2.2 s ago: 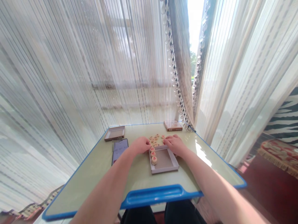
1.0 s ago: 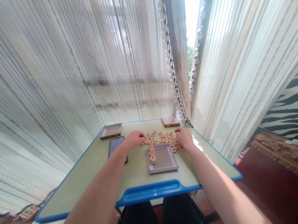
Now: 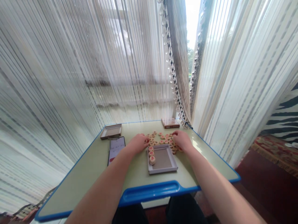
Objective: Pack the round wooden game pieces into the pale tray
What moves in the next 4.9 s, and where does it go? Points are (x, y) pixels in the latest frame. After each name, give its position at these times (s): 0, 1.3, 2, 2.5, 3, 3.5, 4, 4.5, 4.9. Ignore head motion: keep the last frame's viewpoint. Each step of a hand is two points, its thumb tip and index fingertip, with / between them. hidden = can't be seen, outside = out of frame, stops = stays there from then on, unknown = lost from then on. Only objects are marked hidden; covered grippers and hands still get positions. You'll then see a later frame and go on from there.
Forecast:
round wooden game piece: hidden (159, 148) (157, 152) (155, 155) (156, 162) (156, 162) hidden hidden hidden
left hand: (148, 144)/(148, 144) (148, 147)/(148, 150) (146, 145)/(145, 147) stops
right hand: (175, 136)/(172, 136) (160, 152)/(158, 151) (158, 153)/(157, 151) (155, 159)/(155, 155) (158, 163)/(156, 158) (153, 159)/(154, 158) (151, 163)/(155, 155) (151, 161)/(156, 159) (155, 161)/(159, 159)

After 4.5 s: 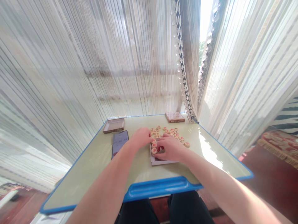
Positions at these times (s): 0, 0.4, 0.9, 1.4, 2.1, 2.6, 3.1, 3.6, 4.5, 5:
right hand: (156, 155)/(160, 154) (160, 156)/(165, 154) (160, 157)/(161, 157) (162, 158)/(161, 159) (159, 159)/(158, 160) (159, 160)/(159, 158) (158, 158)/(160, 156) (161, 152)/(157, 155) (162, 150)/(157, 152) (177, 129)/(174, 129)

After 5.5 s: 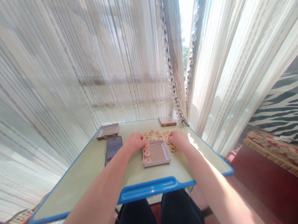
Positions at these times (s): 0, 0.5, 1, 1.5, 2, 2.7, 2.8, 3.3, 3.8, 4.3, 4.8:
round wooden game piece: hidden hidden hidden hidden (163, 134) (155, 150) (154, 149) (153, 147) (154, 149) (148, 155) (147, 156)
left hand: (143, 140)/(141, 144) (142, 138)/(142, 141) (145, 136)/(145, 139) (147, 135)/(149, 135) (142, 135)/(143, 138) (141, 137)/(141, 139) (141, 138)/(140, 142) (141, 141)/(143, 144) stops
right hand: (171, 138)/(170, 138) (165, 135)/(164, 135) (164, 136)/(163, 135) (164, 136)/(167, 137) (162, 133)/(163, 134) (157, 147)/(155, 146) (157, 149)/(155, 147) (158, 145)/(154, 145) (155, 149)/(154, 148) (149, 157)/(149, 155) (147, 159)/(147, 157)

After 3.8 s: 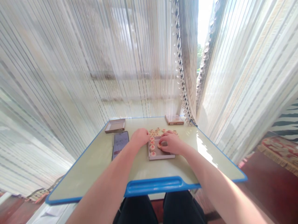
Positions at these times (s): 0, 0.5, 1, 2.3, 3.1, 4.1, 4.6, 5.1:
round wooden game piece: (159, 146) (154, 151) (152, 153) (153, 153) stops
left hand: (147, 137)/(148, 140) (148, 136)/(148, 139) (148, 137)/(148, 140) (149, 137)/(148, 139) (148, 137)/(149, 140) (148, 134)/(149, 137) (146, 134)/(150, 133) (143, 133)/(147, 134)
right hand: (160, 146)/(160, 145) (155, 154)/(155, 152) (153, 155)/(152, 153) (157, 153)/(153, 155) (162, 144)/(158, 147) (176, 133)/(171, 130) (172, 132)/(167, 133) (169, 130)/(168, 124)

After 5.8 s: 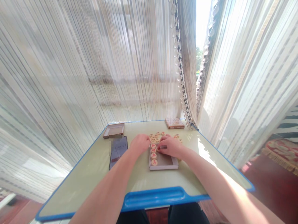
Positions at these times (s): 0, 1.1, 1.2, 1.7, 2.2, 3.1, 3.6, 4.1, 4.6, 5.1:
round wooden game piece: hidden hidden hidden hidden hidden (172, 140) (172, 140) (173, 139) (161, 142) (158, 145)
right hand: (159, 150)/(158, 150) (160, 148)/(158, 148) (160, 147)/(158, 147) (174, 137)/(168, 138) (175, 138)/(170, 137) (172, 141)/(170, 139) (173, 141)/(171, 141) (173, 142)/(170, 139) (163, 144)/(160, 142) (159, 148)/(156, 146)

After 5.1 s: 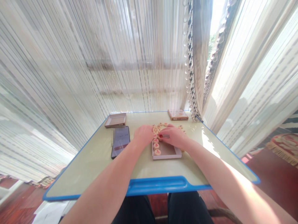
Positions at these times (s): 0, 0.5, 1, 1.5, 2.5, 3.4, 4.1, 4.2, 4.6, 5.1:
right hand: (161, 138)/(158, 136) (161, 137)/(158, 137) (160, 137)/(159, 136) (161, 138)/(160, 136) (175, 130)/(172, 129) (173, 130)/(171, 127) (173, 129)/(170, 127) (174, 129)/(170, 124) (172, 128)/(171, 126) (172, 127)/(171, 125)

